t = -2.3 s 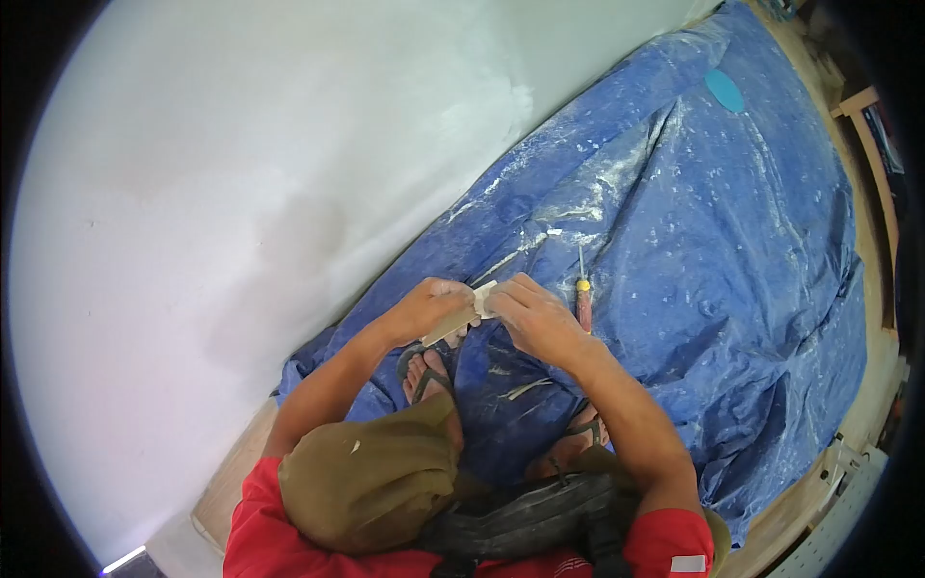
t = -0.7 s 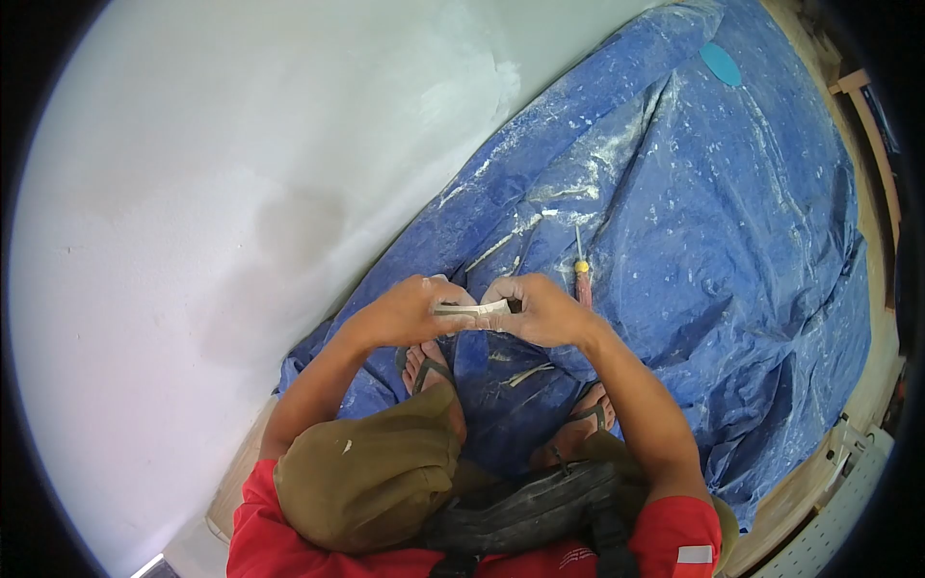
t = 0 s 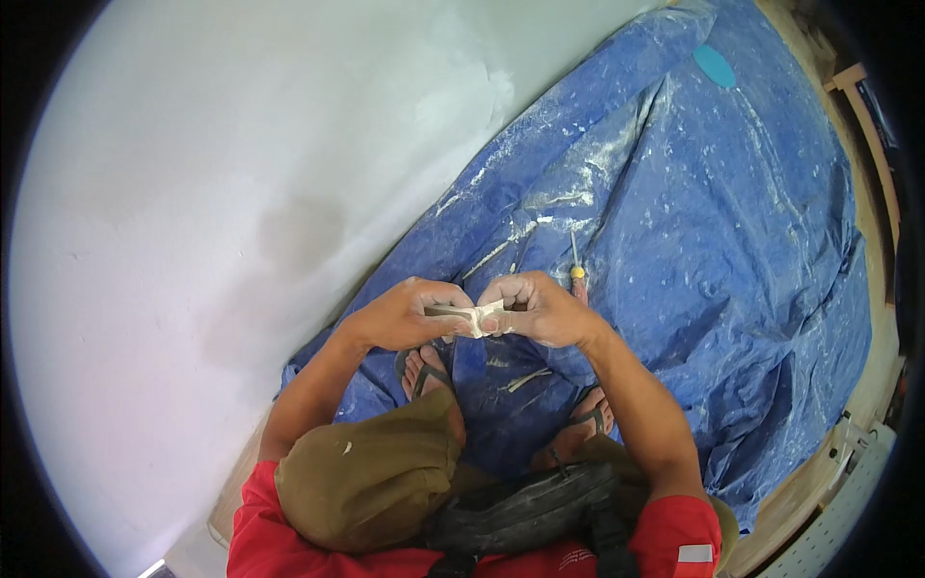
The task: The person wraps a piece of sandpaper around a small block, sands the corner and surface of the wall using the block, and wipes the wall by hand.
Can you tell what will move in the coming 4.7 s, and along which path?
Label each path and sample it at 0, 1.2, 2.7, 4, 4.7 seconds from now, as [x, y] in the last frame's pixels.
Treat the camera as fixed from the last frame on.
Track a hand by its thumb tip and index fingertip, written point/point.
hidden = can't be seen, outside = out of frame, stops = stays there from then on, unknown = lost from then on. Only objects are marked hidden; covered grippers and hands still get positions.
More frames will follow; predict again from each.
small tan drywall block: [451, 312] [450, 302] [503, 264] [498, 291] [473, 289]
dusty piece of sandpaper: hidden [447, 330] [441, 312] [471, 295] [472, 287]
left hand: [469, 330]/[470, 321] [464, 307]/[469, 302] [446, 294]/[435, 283] [438, 297]/[455, 297] [445, 301]/[460, 268]
right hand: [484, 325]/[478, 322] [481, 307]/[483, 299] [520, 261]/[520, 246] [521, 282]/[514, 280] [495, 285]/[496, 281]

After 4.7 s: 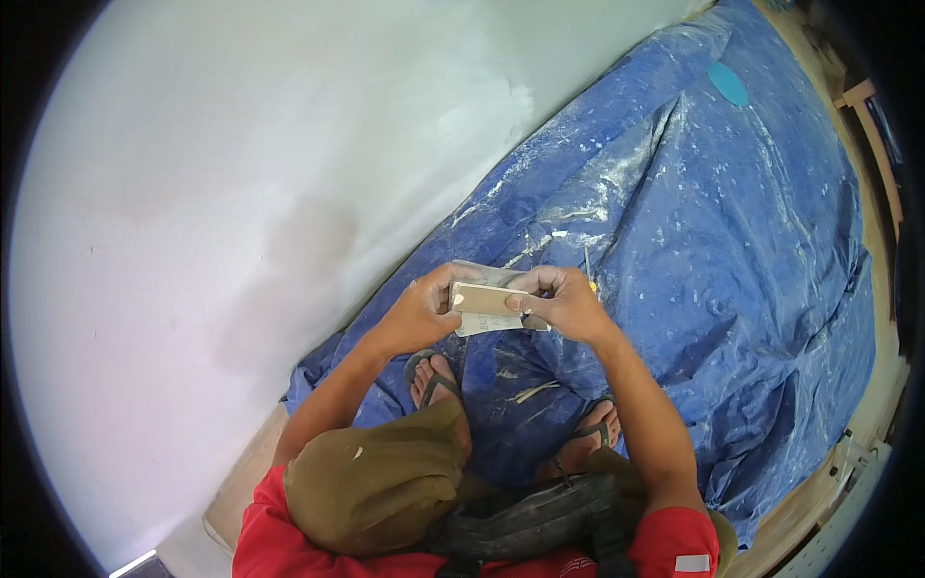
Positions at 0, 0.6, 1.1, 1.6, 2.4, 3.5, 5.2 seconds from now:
small tan drywall block: [488, 301] [478, 305] [471, 290] [460, 294] [464, 283] [537, 216] [457, 201]
dusty piece of sandpaper: [487, 299] [481, 307] [477, 286] [462, 291] [465, 283] [537, 215] [456, 201]
left hand: [460, 312]/[476, 280] [463, 311]/[464, 286] [468, 298]/[455, 259] [459, 292]/[448, 265] [447, 269]/[447, 254] [431, 323]/[435, 292] unknown
right hand: [510, 298]/[511, 294] [492, 310]/[497, 290] [494, 300]/[493, 279] [484, 324]/[476, 287] [474, 293]/[466, 271] [545, 218]/[542, 211] [461, 206]/[470, 199]

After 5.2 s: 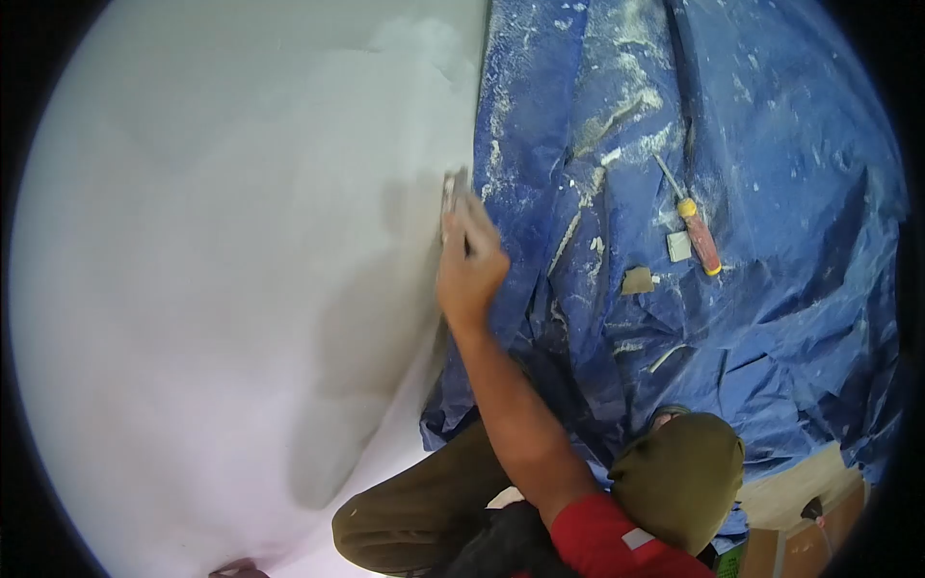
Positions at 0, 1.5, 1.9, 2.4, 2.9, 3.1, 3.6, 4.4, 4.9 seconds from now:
small tan drywall block: [452, 204] [474, 172] [465, 179] [446, 215] [456, 195] [474, 169] [447, 214] [471, 173] [476, 165]
dusty piece of sandpaper: [452, 204] [474, 172] [465, 179] [446, 215] [456, 195] [474, 169] [447, 214] [471, 173] [476, 165]
right hand: [461, 207]/[468, 188] [471, 192]/[476, 168] [465, 199]/[472, 175] [459, 221]/[461, 198] [463, 210]/[467, 184] [470, 189]/[478, 163] [461, 224]/[464, 196] [474, 188]/[476, 165] [469, 182]/[474, 161]

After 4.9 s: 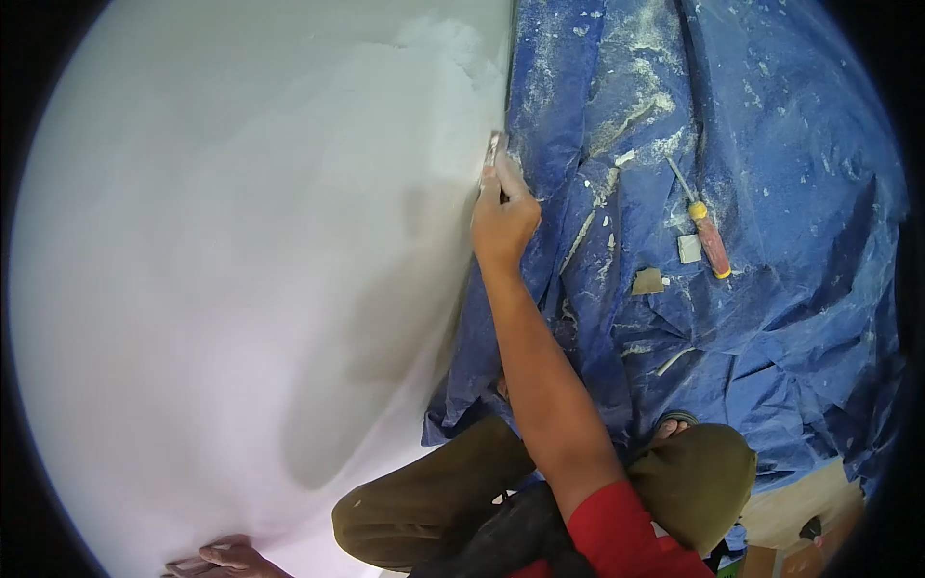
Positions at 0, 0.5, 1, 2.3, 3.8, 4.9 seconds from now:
small tan drywall block: [494, 160] [473, 195] [487, 178] [478, 186] [496, 164] [490, 180]
dusty piece of sandpaper: [494, 160] [473, 195] [487, 178] [478, 186] [496, 164] [490, 180]
right hand: [487, 177]/[492, 157] [478, 206]/[483, 183] [487, 193]/[488, 171] [482, 197]/[484, 176] [496, 177]/[503, 159] [487, 186]/[496, 170]

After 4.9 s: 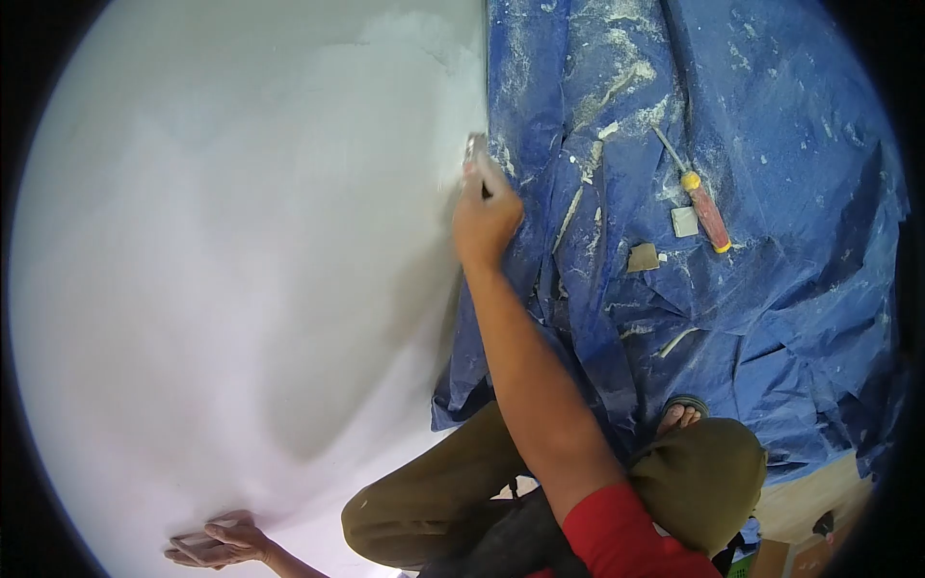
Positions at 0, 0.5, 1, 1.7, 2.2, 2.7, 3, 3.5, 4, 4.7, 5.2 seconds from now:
small tan drywall block: [474, 162] [480, 201] [500, 255] [499, 254] [500, 253] [499, 253] [500, 254] [499, 255] [499, 254] [497, 254] [493, 214]
dusty piece of sandpaper: [474, 162] [480, 201] [500, 255] [499, 254] [500, 253] [499, 253] [500, 254] [499, 255] [499, 254] [497, 254] [493, 214]
left hand: [204, 526]/[172, 535] [319, 438]/[276, 422] [467, 163]/[483, 104] [467, 151]/[472, 123] [480, 160]/[464, 155] [482, 156]/[475, 122] [476, 160]/[470, 132] [482, 262]/[481, 259] [467, 217]/[479, 177] [468, 226]/[476, 186] [261, 467]/[199, 452]
right hand: [471, 168]/[480, 152] [480, 204]/[496, 189] [498, 261]/[511, 245] [496, 257]/[508, 246] [497, 258]/[509, 247] [497, 257]/[509, 246] [496, 256]/[510, 245] [496, 256]/[507, 245] [495, 258]/[509, 244] [494, 258]/[506, 244] [491, 222]/[501, 208]

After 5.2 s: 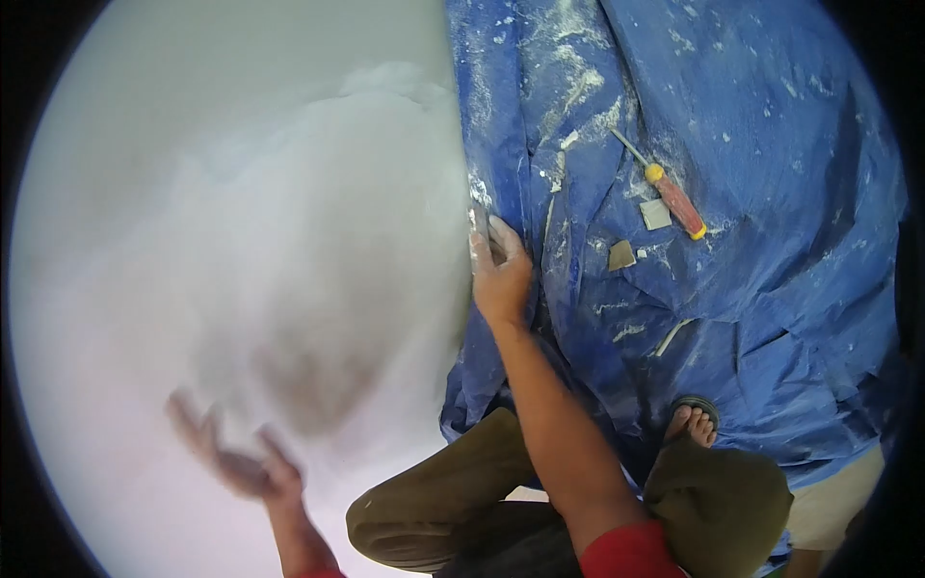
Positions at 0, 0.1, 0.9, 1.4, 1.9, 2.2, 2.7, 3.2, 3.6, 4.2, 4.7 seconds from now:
small tan drywall block: [478, 230] [455, 226] [461, 169] [461, 204] [463, 173] [460, 187] [460, 142] [462, 196] [453, 211] [447, 200] [450, 182]
dusty piece of sandpaper: [478, 230] [455, 226] [461, 169] [461, 204] [463, 173] [460, 187] [460, 142] [462, 196] [453, 211] [447, 200] [450, 182]
left hand: [261, 421]/[213, 402] [213, 474]/[170, 471] [224, 498]/[189, 501] [223, 489]/[187, 498] [226, 494]/[193, 503] [231, 498]/[200, 506] [235, 503]/[207, 510] [237, 507]/[211, 513] [244, 517]/[224, 520] [232, 502]/[207, 510] [224, 493]/[193, 501]
right hand: [476, 236]/[487, 224] [452, 231]/[466, 217] [457, 184]/[466, 165] [459, 205]/[468, 190] [461, 188]/[467, 171] [459, 194]/[465, 180] [459, 157]/[466, 144] [459, 203]/[467, 188] [452, 214]/[459, 199] [448, 200]/[457, 187] [448, 197]/[455, 182]

